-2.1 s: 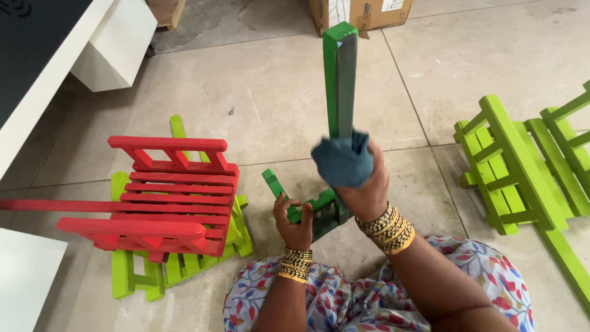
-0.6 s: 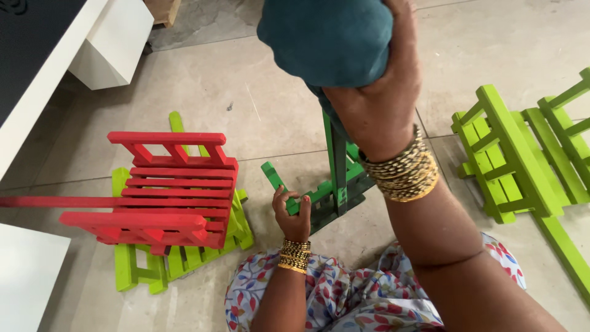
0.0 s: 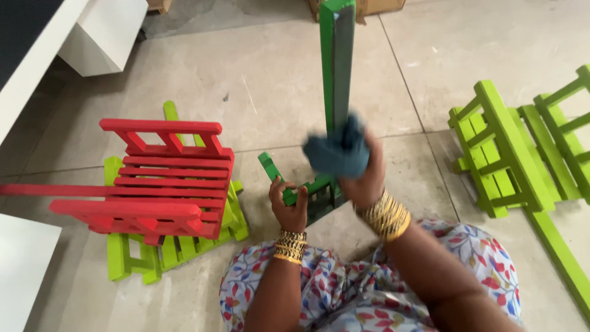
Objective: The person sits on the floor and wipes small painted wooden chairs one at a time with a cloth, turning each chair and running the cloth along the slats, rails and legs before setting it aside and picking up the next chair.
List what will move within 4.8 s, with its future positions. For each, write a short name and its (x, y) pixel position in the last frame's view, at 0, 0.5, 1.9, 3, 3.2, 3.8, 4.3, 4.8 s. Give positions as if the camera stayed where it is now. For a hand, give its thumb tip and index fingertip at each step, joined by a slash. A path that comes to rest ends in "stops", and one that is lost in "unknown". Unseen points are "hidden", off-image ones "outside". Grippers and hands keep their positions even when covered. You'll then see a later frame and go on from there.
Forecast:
dark teal cloth: (339, 152) (337, 106) (412, 159) (397, 194) (432, 194) (457, 188) (454, 184) (427, 179)
dark green wooden chair with pole: (323, 187) (321, 181) (334, 178) (346, 181) (362, 177) (401, 193) (410, 185) (388, 181)
left hand: (305, 188)/(294, 187) (305, 182)/(294, 180) (307, 185)/(297, 182) (316, 187)/(304, 181) (338, 183)/(321, 176) (354, 165)/(366, 169) (362, 154)/(362, 159) (357, 143)/(351, 156)
right hand: (336, 158)/(362, 127) (331, 124)/(365, 96) (417, 174)/(422, 158) (405, 205)/(403, 189) (432, 202)/(448, 185) (454, 196)/(463, 183) (451, 193)/(461, 181) (436, 196)/(438, 176)

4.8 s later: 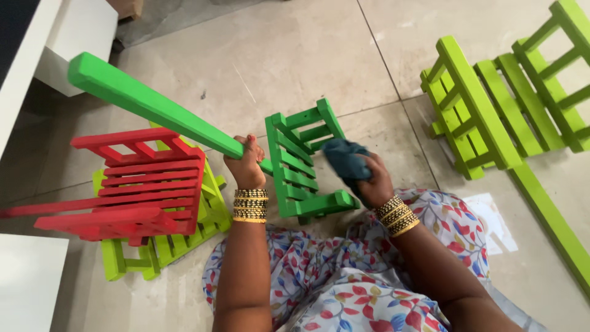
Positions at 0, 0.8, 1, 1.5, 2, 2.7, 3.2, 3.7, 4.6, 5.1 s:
dark teal cloth: (347, 160) (285, 185) (272, 208) (268, 200) (281, 205) (278, 201) (266, 200) (308, 215) (297, 181) (313, 188)
dark green wooden chair with pole: (297, 168) (276, 176) (279, 178) (277, 176) (275, 182) (280, 179) (280, 179) (276, 201) stops
left hand: (252, 136)/(250, 149) (218, 162)/(217, 175) (222, 164)/(218, 178) (225, 165)/(221, 175) (227, 166)/(225, 177) (238, 167)/(235, 178) (241, 168)/(239, 180) (234, 184)/(230, 196) (228, 194)/(222, 203) (219, 191)/(215, 202)
right hand: (357, 175)/(355, 155) (309, 193)/(291, 182) (297, 211)/(277, 209) (296, 209)/(268, 198) (295, 215)/(284, 202) (292, 211)/(294, 200) (278, 212)/(280, 201) (307, 206)/(313, 198) (306, 192)/(300, 170) (311, 194)/(314, 178)

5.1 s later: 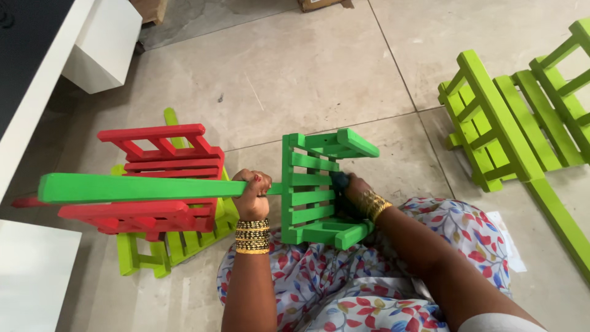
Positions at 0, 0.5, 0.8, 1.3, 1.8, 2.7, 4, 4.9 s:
dark teal cloth: (340, 184) (336, 205) (373, 178) (430, 161) (474, 202) outside outside (502, 174)
dark green wooden chair with pole: (310, 188) (313, 183) (326, 178) (378, 133) (460, 118) outside outside outside
red wooden chair with pole: (166, 175) (166, 175) (166, 175) (166, 175) (166, 175) (166, 175) (166, 175) (190, 183)
left hand: (258, 176)/(253, 187) (257, 169)/(253, 181) (273, 164)/(270, 174) (321, 115)/(317, 128) (375, 112)/(367, 123) outside (349, 187)/(343, 176) (181, 211)/(149, 216)
right hand: (338, 190)/(341, 174) (346, 216)/(335, 211) (386, 186)/(381, 172) (433, 151)/(431, 152) (480, 190)/(455, 190) outside outside (494, 177)/(505, 168)

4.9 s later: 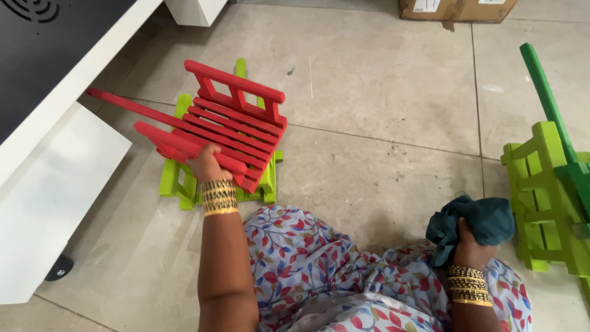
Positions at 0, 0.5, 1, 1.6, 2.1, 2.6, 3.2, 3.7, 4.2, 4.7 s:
dark teal cloth: (470, 221) (459, 219) (456, 219) (458, 195) (414, 148) (405, 197) (331, 174) (372, 148) (350, 214) (371, 181)
red wooden chair with pole: (226, 134) (297, 138) (373, 182) (365, 191) (366, 188) stops
left hand: (215, 147)/(191, 143) (269, 177)/(256, 152) (334, 184)/(335, 158) (337, 184)/(333, 161) (336, 189)/(331, 159) (343, 198)/(331, 167) (334, 175)/(345, 176) (345, 182)/(341, 168) (348, 185)/(340, 168) (348, 186)/(339, 167)
right hand: (462, 220)/(475, 217) (451, 217)/(464, 212) (443, 220)/(451, 215) (441, 193)/(473, 185) (406, 164)/(412, 150) (396, 222)/(399, 201) (331, 189)/(338, 173) (364, 156)/(370, 143) (360, 221)/(350, 211) (367, 197)/(372, 186)

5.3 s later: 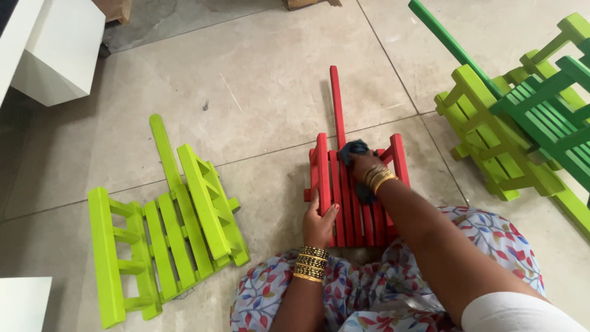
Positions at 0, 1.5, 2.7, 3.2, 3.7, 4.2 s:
dark teal cloth: (354, 155) (350, 169) (371, 229) (342, 186) (353, 188) (353, 232)
right hand: (354, 167)/(350, 152) (350, 171)/(350, 170) (360, 221)/(361, 218) (338, 219)/(337, 203) (361, 191)/(355, 183) (364, 242)/(358, 233)

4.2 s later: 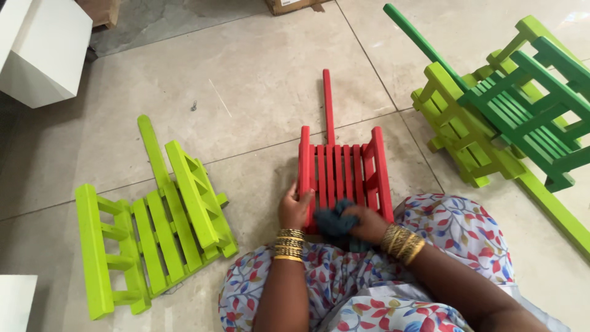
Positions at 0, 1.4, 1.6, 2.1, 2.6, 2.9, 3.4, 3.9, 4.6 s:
dark teal cloth: (335, 221) (437, 168) (433, 167) (432, 168) (339, 176) (331, 225) (327, 225) (322, 202) (340, 203)
red wooden chair with pole: (341, 182) (320, 164) (317, 159) (321, 165) (314, 167) (309, 173) (305, 179) (300, 182) (302, 172)
left hand: (312, 190)/(299, 178) (319, 163)/(329, 170) (282, 168)/(292, 169) (287, 164)/(294, 164) (304, 190)/(307, 173) (283, 186)/(287, 179) (276, 184)/(284, 181) stops
right hand: (345, 230)/(340, 222) (443, 162)/(448, 155) (440, 160)/(445, 155) (440, 164)/(443, 157) (347, 187)/(344, 160) (332, 233)/(330, 217) (326, 237)/(326, 221) (324, 209)/(319, 196) (343, 202)/(341, 190)

